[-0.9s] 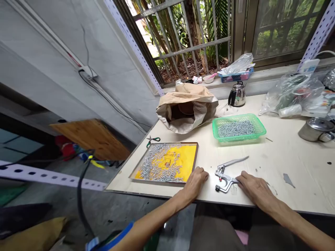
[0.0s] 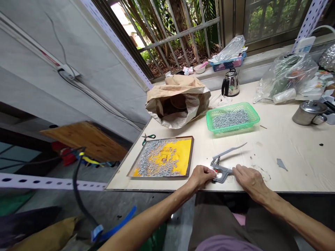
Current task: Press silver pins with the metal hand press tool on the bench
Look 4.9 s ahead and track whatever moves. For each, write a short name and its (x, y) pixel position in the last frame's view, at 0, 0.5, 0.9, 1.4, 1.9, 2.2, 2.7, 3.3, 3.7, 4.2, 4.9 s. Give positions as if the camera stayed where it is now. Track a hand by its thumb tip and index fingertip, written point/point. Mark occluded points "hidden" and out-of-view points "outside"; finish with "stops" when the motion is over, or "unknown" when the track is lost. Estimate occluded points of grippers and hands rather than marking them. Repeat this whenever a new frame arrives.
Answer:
metal hand press pliers: (223, 170) (222, 174) (222, 175) (222, 175) (231, 172) (233, 170) (222, 167) (220, 169) (216, 162) (214, 162) (221, 165)
small silver pin: (215, 172) (216, 179) (216, 180) (216, 180) hidden hidden hidden hidden hidden hidden hidden
left hand: (218, 174)/(213, 179) (221, 182)/(213, 184) (222, 182)/(214, 186) (219, 181)/(212, 188) (232, 180)/(232, 159) (233, 176)/(230, 170) (238, 181)/(238, 168) (250, 198)/(244, 171) (243, 189)/(240, 166) (241, 193)/(240, 177) (214, 167)/(209, 167)
right hand: (239, 169)/(235, 174) (237, 172)/(235, 176) (234, 179)/(225, 153) (235, 177)/(231, 161) (239, 179)/(233, 162) (239, 172)/(237, 170) (239, 163)/(238, 160) (213, 174)/(213, 174) (212, 166)/(211, 169) (208, 166)/(206, 167) (233, 170)/(231, 170)

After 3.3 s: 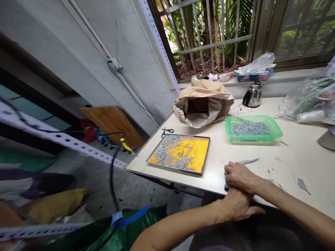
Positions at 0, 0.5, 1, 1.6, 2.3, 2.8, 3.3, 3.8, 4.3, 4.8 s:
metal hand press pliers: (234, 176) (231, 167) (229, 168) (236, 172) (241, 174) (238, 174) (239, 175) (240, 177) (240, 179) (237, 181)
small silver pin: hidden hidden hidden hidden hidden hidden (224, 165) (231, 178) (232, 183) (232, 186)
left hand: (264, 212)/(260, 183) (258, 201)/(256, 177) (255, 204)/(254, 188) (229, 172)/(223, 172) (213, 122)/(212, 121) (185, 144)/(184, 145) (219, 161)/(219, 163) (231, 179)/(228, 183) (233, 186)/(228, 190) (231, 187)/(229, 191)
right hand: (227, 179)/(226, 179) (226, 171)/(224, 173) (224, 170)/(221, 171) (248, 180)/(246, 179) (253, 180)/(251, 179) (251, 181)/(248, 177) (256, 179)/(251, 180) (256, 179)/(253, 184) (256, 182)/(254, 187) (246, 158)/(245, 161)

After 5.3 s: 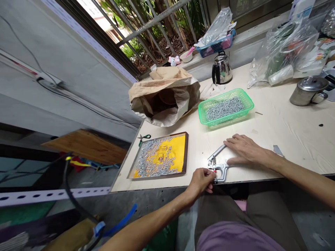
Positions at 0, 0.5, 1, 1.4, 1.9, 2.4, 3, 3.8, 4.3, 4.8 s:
metal hand press pliers: (221, 167) (221, 166) (231, 160) (230, 156) (214, 161) (212, 160) (211, 161) (217, 164) (216, 166) (217, 167)
small silver pin: hidden hidden hidden hidden hidden hidden hidden (211, 166) (211, 171) (211, 173)
left hand: (217, 174)/(214, 178) (215, 172)/(213, 177) (232, 169)/(231, 154) (230, 160)/(229, 154) (246, 178)/(243, 163) (219, 174)/(219, 167) (168, 146)/(171, 148) (209, 166)/(208, 169) (213, 172)/(209, 175) (213, 173)/(208, 178)
right hand: (228, 161)/(226, 145) (237, 167)/(232, 153) (239, 168)/(235, 156) (235, 160)/(233, 153) (226, 143)/(225, 146) (209, 161)/(211, 166) (210, 115)/(209, 112) (232, 162)/(232, 168) (230, 166)/(229, 162) (234, 168)/(226, 148)

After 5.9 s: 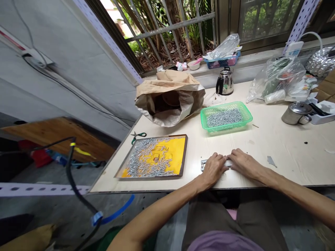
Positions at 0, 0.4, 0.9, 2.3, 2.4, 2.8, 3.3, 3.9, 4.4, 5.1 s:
metal hand press pliers: (226, 164) (211, 169) (208, 169) (214, 170) (214, 170) (213, 172) (213, 173) (215, 172) (223, 165) (210, 169)
left hand: (228, 167)/(227, 162) (236, 181)/(236, 174) (208, 180)/(210, 173) (207, 172)/(204, 176) (207, 173)/(203, 178) (209, 179)/(202, 183) (209, 180)/(204, 184) (211, 177)/(209, 174) (223, 169)/(221, 166) (238, 186)/(236, 170)
right hand: (232, 165)/(229, 161) (229, 149)/(229, 151) (204, 172)/(207, 175) (227, 172)/(228, 176) (227, 172)/(229, 176) (229, 171)/(229, 175) (227, 176)/(222, 157) (227, 174)/(224, 161) (227, 166)/(227, 166) (220, 150)/(220, 153)

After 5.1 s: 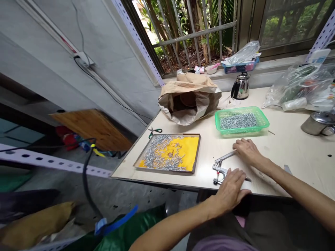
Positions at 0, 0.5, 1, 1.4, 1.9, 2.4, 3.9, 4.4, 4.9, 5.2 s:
metal hand press pliers: (221, 170) (218, 172) (224, 172) (224, 172) (224, 173) (224, 175) (235, 169) (222, 171) (215, 173) (217, 171)
small silver pin: hidden hidden hidden (213, 171) (218, 176) (217, 180) hidden hidden hidden hidden
left hand: (250, 191)/(249, 175) (190, 159)/(192, 159) (178, 147)/(179, 150) (211, 170)/(210, 173) (220, 176)/(214, 181) (219, 181)/(214, 184) (235, 173)/(234, 165) (252, 196)/(249, 177) (185, 156)/(186, 158) (183, 154)/(182, 159)
right hand: (233, 153)/(232, 155) (212, 169)/(212, 174) (234, 154)/(233, 157) (237, 173)/(236, 179) (238, 176)/(232, 177) (236, 177)/(233, 175) (240, 172)/(237, 164) (228, 161)/(226, 164) (211, 168)/(211, 172) (219, 132)/(218, 133)

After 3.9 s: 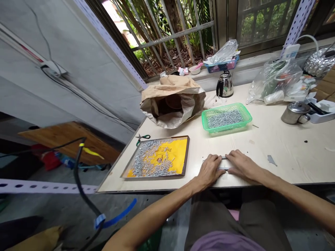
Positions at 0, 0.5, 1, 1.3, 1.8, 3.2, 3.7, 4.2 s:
metal hand press pliers: (224, 165) (212, 170) (204, 172) (204, 170) (208, 169) (211, 172) stops
small silver pin: hidden hidden hidden hidden (203, 169) (205, 178) stops
left hand: (224, 170)/(223, 161) (240, 189)/(237, 172) (173, 159)/(175, 161) (173, 157)/(173, 162) (201, 169)/(201, 171) (206, 181)/(200, 184) (211, 181)/(201, 184) (211, 180)/(201, 185)
right hand: (229, 167)/(226, 160) (216, 159)/(215, 162) (201, 168)/(201, 172) (204, 132)/(203, 133) (221, 173)/(221, 175) (227, 173)/(222, 177) (224, 178)/(218, 154) (225, 175)/(221, 160)

